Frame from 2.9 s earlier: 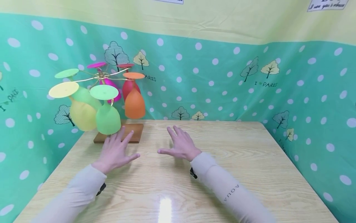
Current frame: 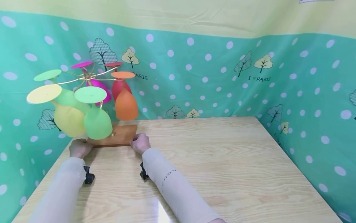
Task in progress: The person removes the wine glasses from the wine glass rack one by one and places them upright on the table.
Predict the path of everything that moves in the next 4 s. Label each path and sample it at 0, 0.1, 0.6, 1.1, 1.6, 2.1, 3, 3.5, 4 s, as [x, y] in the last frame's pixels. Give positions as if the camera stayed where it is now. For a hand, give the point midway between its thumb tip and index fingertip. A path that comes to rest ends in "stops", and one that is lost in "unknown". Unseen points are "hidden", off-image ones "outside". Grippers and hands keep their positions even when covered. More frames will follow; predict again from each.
gold wine glass rack with wooden base: [113, 134] [113, 133] [114, 134] [116, 134] [119, 135] [124, 135] [130, 136] [135, 136] [139, 136]
green plastic wine glass: [97, 120] [97, 120] [98, 121] [100, 121] [105, 122] [112, 122] [124, 123] [131, 123] [137, 123]
orange plastic wine glass: [126, 103] [126, 103] [127, 104] [129, 104] [133, 105] [139, 105] [149, 105] [154, 104] [160, 105]
left hand: [87, 147] [86, 148] [86, 145] [87, 145] [90, 146] [95, 146] [105, 144] [112, 141] [117, 141]
right hand: [129, 142] [128, 142] [129, 142] [132, 142] [135, 143] [140, 143] [148, 144] [154, 144] [158, 144]

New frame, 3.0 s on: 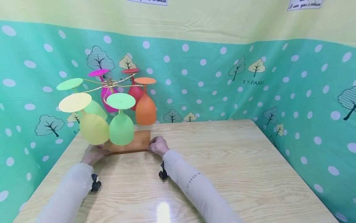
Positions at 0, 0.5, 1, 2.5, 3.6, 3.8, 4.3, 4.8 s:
gold wine glass rack with wooden base: [127, 140] [132, 140] [136, 140] [151, 139] [156, 138] [158, 138] [160, 138] [164, 138]
green plastic wine glass: [121, 127] [128, 127] [134, 127] [153, 126] [162, 126] [164, 126] [168, 126] [172, 126]
orange plastic wine glass: [146, 109] [151, 108] [157, 109] [175, 108] [182, 108] [183, 108] [187, 108] [191, 109]
left hand: [102, 148] [109, 146] [114, 146] [127, 149] [132, 150] [134, 150] [135, 150] [139, 150]
right hand: [146, 147] [151, 147] [156, 148] [170, 147] [177, 147] [178, 147] [181, 147] [184, 147]

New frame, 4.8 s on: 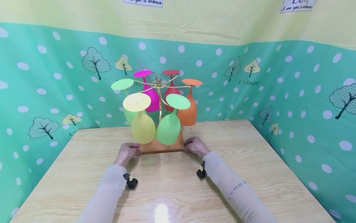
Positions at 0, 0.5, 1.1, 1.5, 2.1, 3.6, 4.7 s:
gold wine glass rack with wooden base: [162, 139] [165, 139] [169, 139] stops
green plastic wine glass: [169, 126] [173, 126] [178, 126] [179, 126] [179, 126] [180, 126] [182, 124]
orange plastic wine glass: [188, 110] [192, 110] [197, 109] stops
left hand: [137, 151] [140, 150] [144, 150] stops
right hand: [182, 148] [185, 148] [189, 148] [190, 148] [190, 148] [195, 107] [185, 95]

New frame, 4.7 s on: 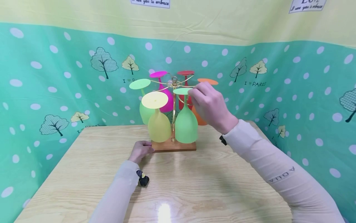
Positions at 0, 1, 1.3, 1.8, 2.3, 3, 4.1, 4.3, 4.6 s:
green plastic wine glass: [186, 123] [200, 130] [202, 139] [195, 155] [187, 159] [179, 159] [160, 151] [154, 150] [142, 150]
left hand: [149, 149] [149, 149] [149, 147] [163, 160] [177, 170] [172, 168] [151, 161] [145, 160] [136, 155]
right hand: [190, 95] [215, 103] [220, 115] [218, 136] [213, 145] [207, 152] [199, 143] [196, 140] [193, 142]

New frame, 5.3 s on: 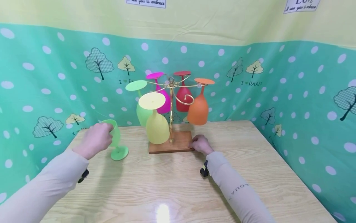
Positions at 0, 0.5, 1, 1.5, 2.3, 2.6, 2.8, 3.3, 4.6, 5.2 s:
green plastic wine glass: [112, 136] [104, 129] [95, 124] [93, 126] [91, 126] stops
left hand: [106, 136] [98, 129] [92, 124] [88, 125] [89, 123] [99, 121] [109, 127] [130, 140] [147, 149] [147, 148]
right hand: [189, 144] [189, 144] [189, 144] [189, 144] [189, 144] [189, 145] [189, 145] [189, 144] [191, 143] [219, 90]

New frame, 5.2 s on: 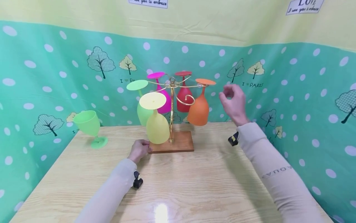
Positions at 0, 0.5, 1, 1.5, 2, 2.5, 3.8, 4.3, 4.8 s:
orange plastic wine glass: [199, 110] [198, 109] [198, 114] [195, 119] [194, 117] [197, 111] [204, 133] [196, 145] [183, 151]
left hand: [147, 148] [147, 147] [147, 147] [147, 148] [147, 148] [147, 148] [147, 148] [147, 149] [167, 164]
right hand: [220, 91] [209, 85] [211, 89] [207, 93] [198, 88] [201, 81] [222, 107] [217, 122] [208, 136]

